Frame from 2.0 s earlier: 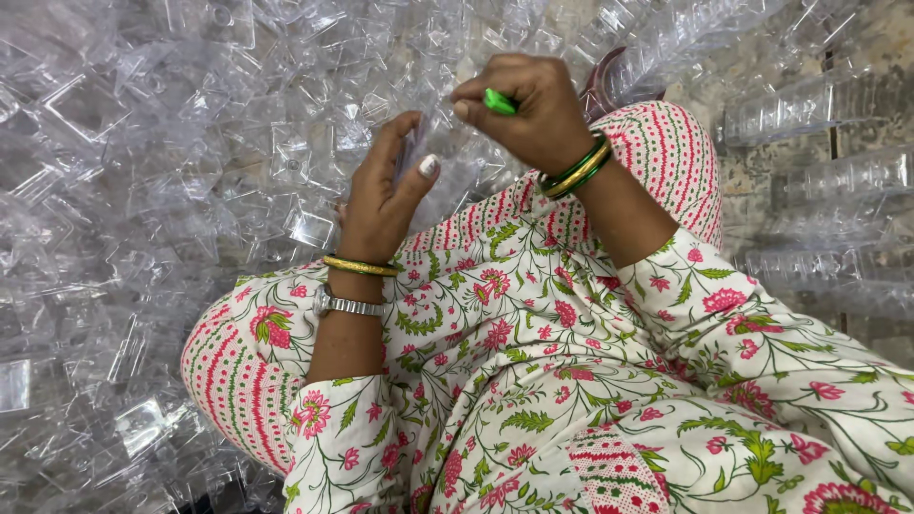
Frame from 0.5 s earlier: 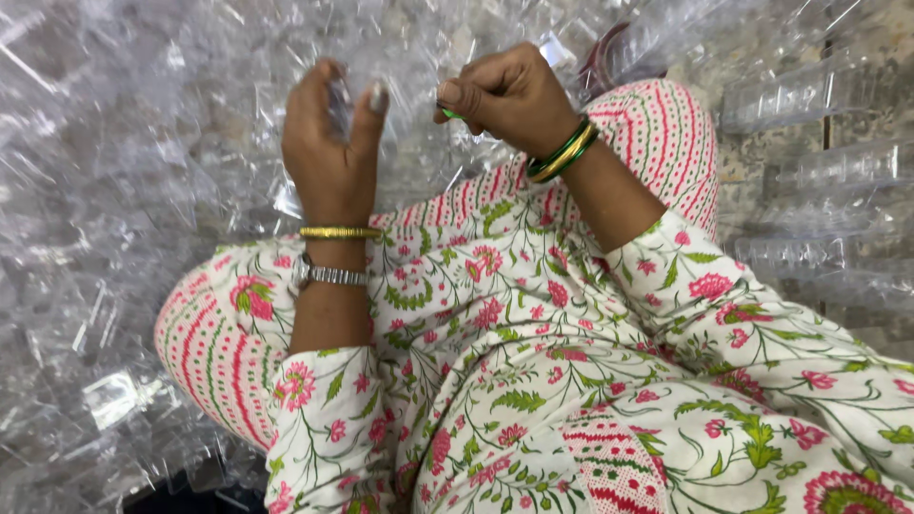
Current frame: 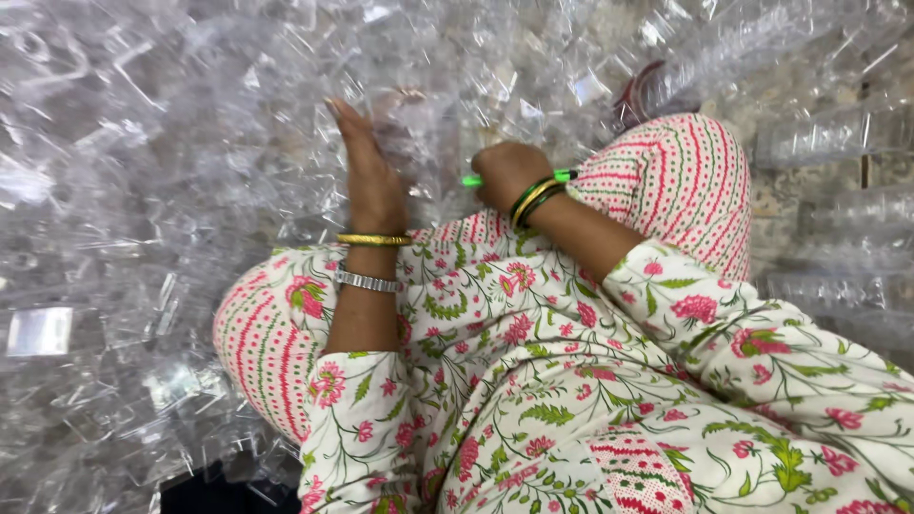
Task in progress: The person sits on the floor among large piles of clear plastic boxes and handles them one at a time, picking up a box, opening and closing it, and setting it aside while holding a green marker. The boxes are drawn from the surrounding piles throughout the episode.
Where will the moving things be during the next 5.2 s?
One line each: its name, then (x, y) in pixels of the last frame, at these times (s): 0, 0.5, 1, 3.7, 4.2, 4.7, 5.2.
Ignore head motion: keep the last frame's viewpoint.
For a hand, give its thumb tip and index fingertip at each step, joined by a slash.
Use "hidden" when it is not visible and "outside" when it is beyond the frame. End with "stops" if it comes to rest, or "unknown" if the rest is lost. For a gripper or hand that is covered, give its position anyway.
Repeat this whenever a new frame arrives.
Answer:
green marker: (514, 178) (487, 200) (549, 124) hidden (606, 67) (588, 100) (607, 110)
stack of clear plastic boxes: (411, 150) (431, 152) (434, 144) (423, 161) (450, 158) (495, 145) (505, 115)
left hand: (378, 161)/(330, 95) (339, 113)/(396, 95) (347, 110)/(386, 95) (380, 116)/(404, 106) (436, 119)/(442, 116) (487, 173)/(457, 122) (479, 146)/(444, 105)
right hand: (485, 191)/(489, 182) (480, 232)/(481, 198) (537, 55)/(506, 88) (655, 49)/(679, 53) (573, 55)/(569, 48) (545, 108)/(533, 103) (581, 72)/(556, 68)

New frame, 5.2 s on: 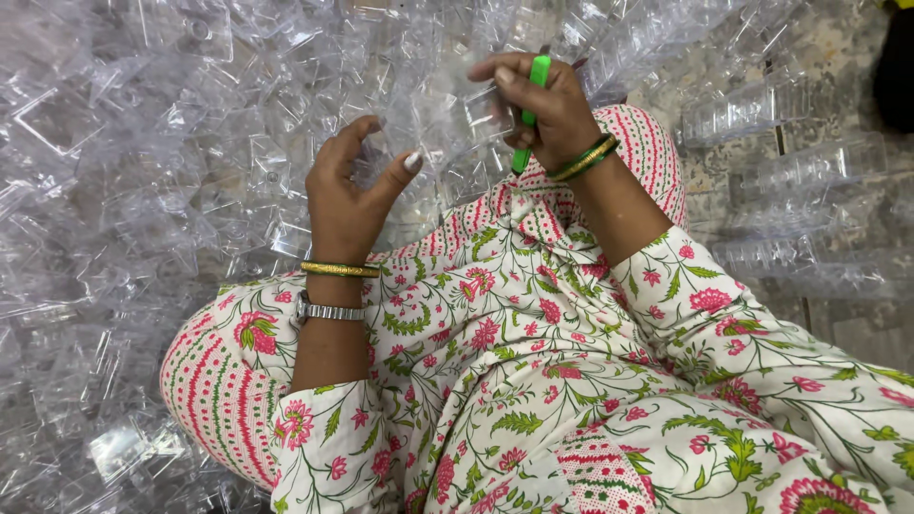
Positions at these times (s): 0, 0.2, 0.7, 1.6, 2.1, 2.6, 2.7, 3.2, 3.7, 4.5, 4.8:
green marker: (531, 111) (512, 125) (481, 139) (474, 170) (460, 182) (484, 127) (496, 126) (529, 119) (538, 104) (463, 152) (488, 140)
stack of clear plastic boxes: (436, 126) (424, 123) (350, 139) (374, 124) (333, 95) (359, 105) (399, 140) (445, 158) (372, 174) (361, 127) (427, 102)
left hand: (414, 158)/(375, 122) (412, 159)/(376, 123) (313, 132)/(305, 111) (416, 188)/(387, 128) (403, 148)/(330, 111) (399, 147)/(351, 113) (372, 142)/(362, 121) (394, 160)/(404, 151) (330, 139)/(343, 116) (381, 143)/(320, 102) (408, 174)/(408, 146)
right hand: (501, 77)/(479, 76) (474, 155)/(460, 72) (461, 191)/(454, 154) (439, 179)/(444, 172) (418, 192)/(413, 181) (442, 112)/(442, 135) (448, 106)/(453, 90) (527, 95)/(475, 64) (540, 68)/(506, 40) (419, 190)/(417, 119) (448, 145)/(447, 79)

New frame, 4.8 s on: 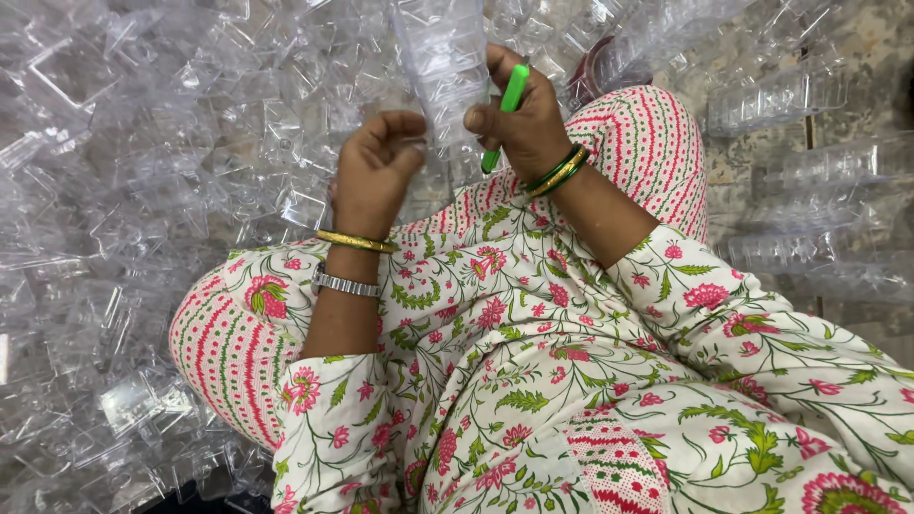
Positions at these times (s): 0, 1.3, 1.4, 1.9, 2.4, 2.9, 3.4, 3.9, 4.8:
green marker: (506, 114) (485, 134) (490, 127) (533, 91) (524, 176) (767, 219) (737, 194) (684, 133) (501, 117)
stack of clear plastic boxes: (446, 69) (421, 48) (431, 54) (436, 81) (446, 121) (741, 161) (724, 156) (767, 143) (767, 143)
left hand: (421, 147)/(422, 118) (419, 119)/(390, 75) (423, 124)/(393, 77) (436, 138)/(395, 87) (439, 201)/(421, 114) (384, 154)/(374, 118) (349, 135)/(338, 113) (295, 125)/(328, 149) (381, 94)/(402, 93)
right hand: (464, 117)/(467, 49) (449, 134)/(447, 105) (455, 120)/(448, 74) (478, 87)/(483, 20) (469, 220)/(484, 146) (727, 177)/(821, 154) (687, 175)/(752, 149) (639, 140)/(642, 137) (455, 136)/(452, 123)

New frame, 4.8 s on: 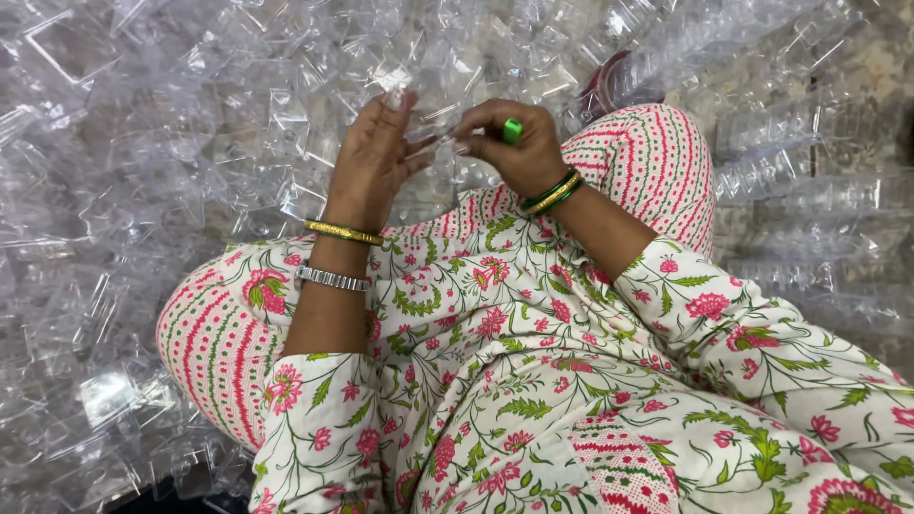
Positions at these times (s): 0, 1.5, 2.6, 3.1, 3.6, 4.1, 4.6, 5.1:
green marker: (511, 131) (513, 65) (475, 121) (466, 131) (459, 138) (469, 134) (483, 85) (515, 76)
stack of clear plastic boxes: (421, 126) (381, 117) (382, 152) (358, 126) (358, 101) (348, 99) (382, 97) (418, 89)
left hand: (391, 100)/(411, 99) (329, 69)/(391, 64) (349, 96)/(373, 115) (307, 83)/(339, 108) (327, 69)/(347, 91) (323, 72)/(320, 83) (380, 97)/(361, 71) (427, 132)/(388, 57)
right hand: (462, 147)/(461, 133) (479, 77)/(496, 65) (473, 105)/(476, 123) (447, 147)/(452, 164) (426, 164)/(426, 124) (439, 145)/(422, 106) (448, 119)/(455, 82) (462, 111)/(469, 80)

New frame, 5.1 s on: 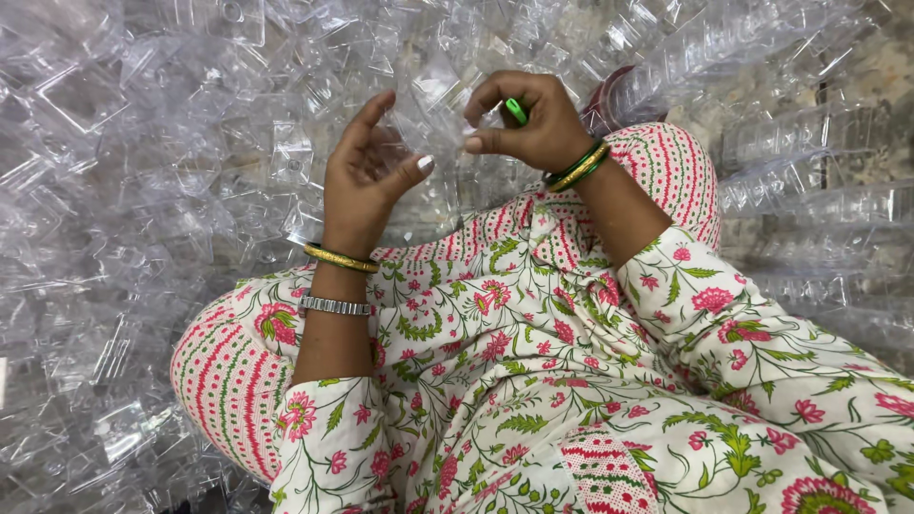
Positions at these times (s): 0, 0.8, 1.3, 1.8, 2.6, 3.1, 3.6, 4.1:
green marker: (516, 111) (477, 112) (485, 115) (466, 123) (488, 103) (521, 74) (503, 102) (458, 176)
stack of clear plastic boxes: (421, 126) (435, 146) (367, 128) (380, 131) (410, 162) (418, 170) (446, 159) (427, 158)
left hand: (430, 167)/(391, 95) (445, 198)/(420, 111) (384, 147)/(325, 87) (381, 141)/(352, 100) (389, 177)/(417, 133) (414, 182)/(417, 141) (446, 194)/(425, 133) (439, 188)/(413, 117)
right hand: (465, 146)/(471, 115) (477, 102)/(475, 117) (461, 129)/(483, 141) (437, 121)/(436, 107) (458, 110)/(457, 105) (488, 71)/(486, 67) (468, 112)/(458, 107) (457, 195)/(467, 170)

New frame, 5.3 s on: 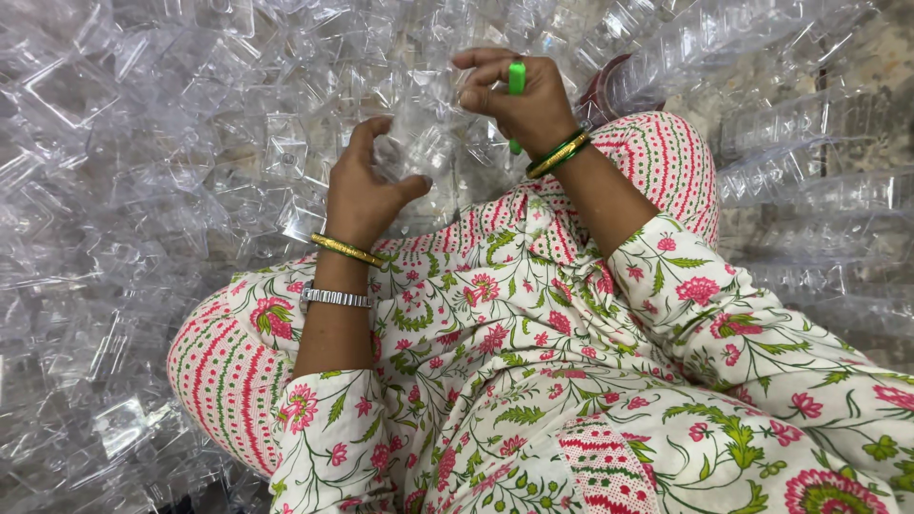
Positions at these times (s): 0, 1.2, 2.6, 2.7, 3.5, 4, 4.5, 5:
green marker: (516, 94) (496, 138) (519, 100) (516, 102) (556, 183) (824, 323) (752, 352) (741, 319)
stack of clear plastic boxes: (418, 140) (415, 134) (437, 129) (436, 129) (507, 168) (801, 280) (766, 315) (777, 293)
left hand: (423, 185)/(387, 128) (428, 172)/(388, 96) (448, 178)/(412, 121) (448, 177)/(411, 115) (386, 180)/(368, 110) (333, 161)/(331, 135) (340, 170)/(336, 151) (355, 169)/(348, 152)
right hand: (467, 90)/(471, 85) (466, 145)/(467, 132) (486, 76)/(474, 102) (486, 75)/(470, 103) (497, 211)/(514, 141) (751, 303)/(814, 265) (704, 334)/(742, 313) (699, 292)/(739, 298)

